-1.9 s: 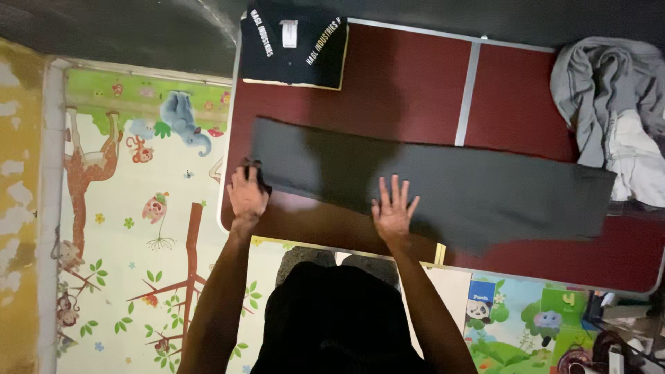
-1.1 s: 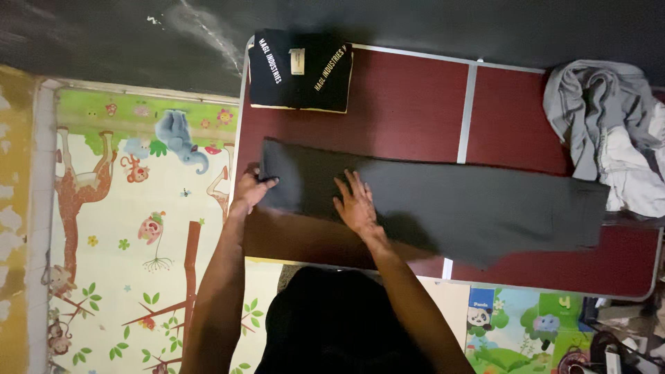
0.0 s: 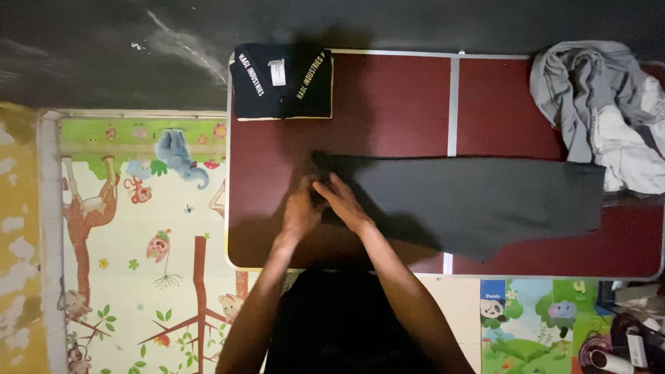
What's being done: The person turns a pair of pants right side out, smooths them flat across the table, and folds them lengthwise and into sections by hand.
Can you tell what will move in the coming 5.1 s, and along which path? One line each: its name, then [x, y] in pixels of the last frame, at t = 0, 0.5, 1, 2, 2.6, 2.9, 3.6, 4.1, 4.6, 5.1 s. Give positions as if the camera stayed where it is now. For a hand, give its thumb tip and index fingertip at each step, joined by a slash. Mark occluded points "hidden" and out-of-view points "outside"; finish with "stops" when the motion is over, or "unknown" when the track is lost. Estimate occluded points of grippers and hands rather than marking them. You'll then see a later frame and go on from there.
dark gray pants: [455, 201] [466, 205] [484, 198] [468, 197] [471, 200] [476, 198] [434, 196] [429, 197] [430, 198] [434, 194]
left hand: [324, 202]/[313, 180] [383, 216]/[383, 198] [475, 200]/[466, 174] [425, 171]/[399, 166] [426, 161]/[406, 162] [421, 153]/[404, 140] [364, 179]/[345, 176] [404, 166]/[394, 154] [399, 172]/[390, 156] [396, 154]/[378, 139]
right hand: [321, 185]/[320, 175] [392, 186]/[403, 177] [451, 195]/[449, 181] [544, 174]/[556, 173] [565, 170]/[561, 175] [570, 170]/[565, 174] [509, 176]/[514, 172] stops

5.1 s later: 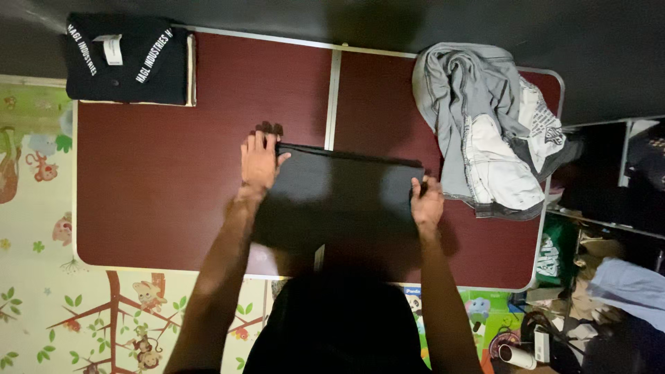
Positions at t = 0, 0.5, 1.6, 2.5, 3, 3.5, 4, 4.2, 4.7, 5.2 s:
left hand: [290, 154]/[273, 137] [328, 189]/[323, 163] [283, 214]/[273, 189] [251, 232]/[251, 223] [270, 240]/[275, 227] [294, 235]/[288, 225] [284, 225]/[295, 205] [291, 218]/[292, 205] [302, 220]/[300, 203] [301, 224]/[304, 216]
right hand: [415, 180]/[419, 180] [332, 189]/[341, 165] [368, 212]/[374, 189] [322, 248]/[314, 235] [315, 233]/[323, 222] [317, 235]/[324, 224] [315, 244]/[317, 232] [319, 230]/[327, 222] [317, 228]/[323, 227] [310, 237]/[315, 229]

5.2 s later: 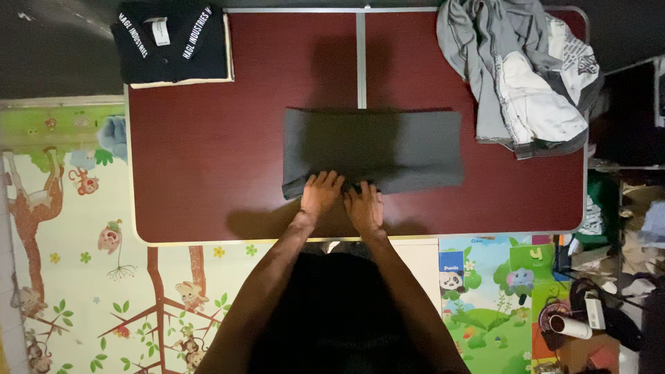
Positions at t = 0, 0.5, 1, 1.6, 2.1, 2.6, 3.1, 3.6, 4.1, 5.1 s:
left hand: [337, 185]/[338, 177] [330, 194]/[339, 182] [296, 198]/[302, 189] [351, 177]/[357, 155] [365, 169]/[360, 135] [342, 162]/[322, 124] [357, 181]/[351, 153] [309, 174]/[292, 147] [285, 152]/[271, 151] [288, 120]/[272, 125]
right hand: [347, 195]/[351, 188] [355, 194]/[352, 174] [384, 198]/[368, 179] [359, 177]/[360, 174] [365, 153]/[364, 124] [406, 145]/[420, 122] [377, 172]/[383, 147] [411, 173]/[424, 154] [443, 155]/[456, 146] [335, 144]/[341, 119]

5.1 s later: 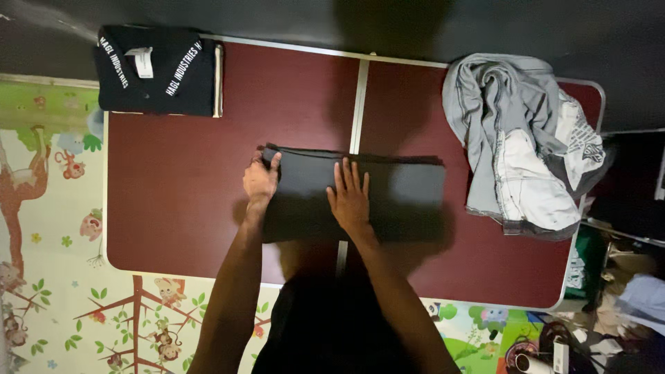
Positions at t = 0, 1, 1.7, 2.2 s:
dark gray pants: [353, 197] [353, 197] [366, 211] [384, 208]
left hand: [281, 155]/[264, 156] [270, 201]/[257, 196] [300, 201]/[293, 202] [366, 220]/[360, 216]
right hand: [327, 189]/[336, 164] [326, 224]/[342, 200] [322, 240]/[334, 206] [333, 233]/[336, 215]

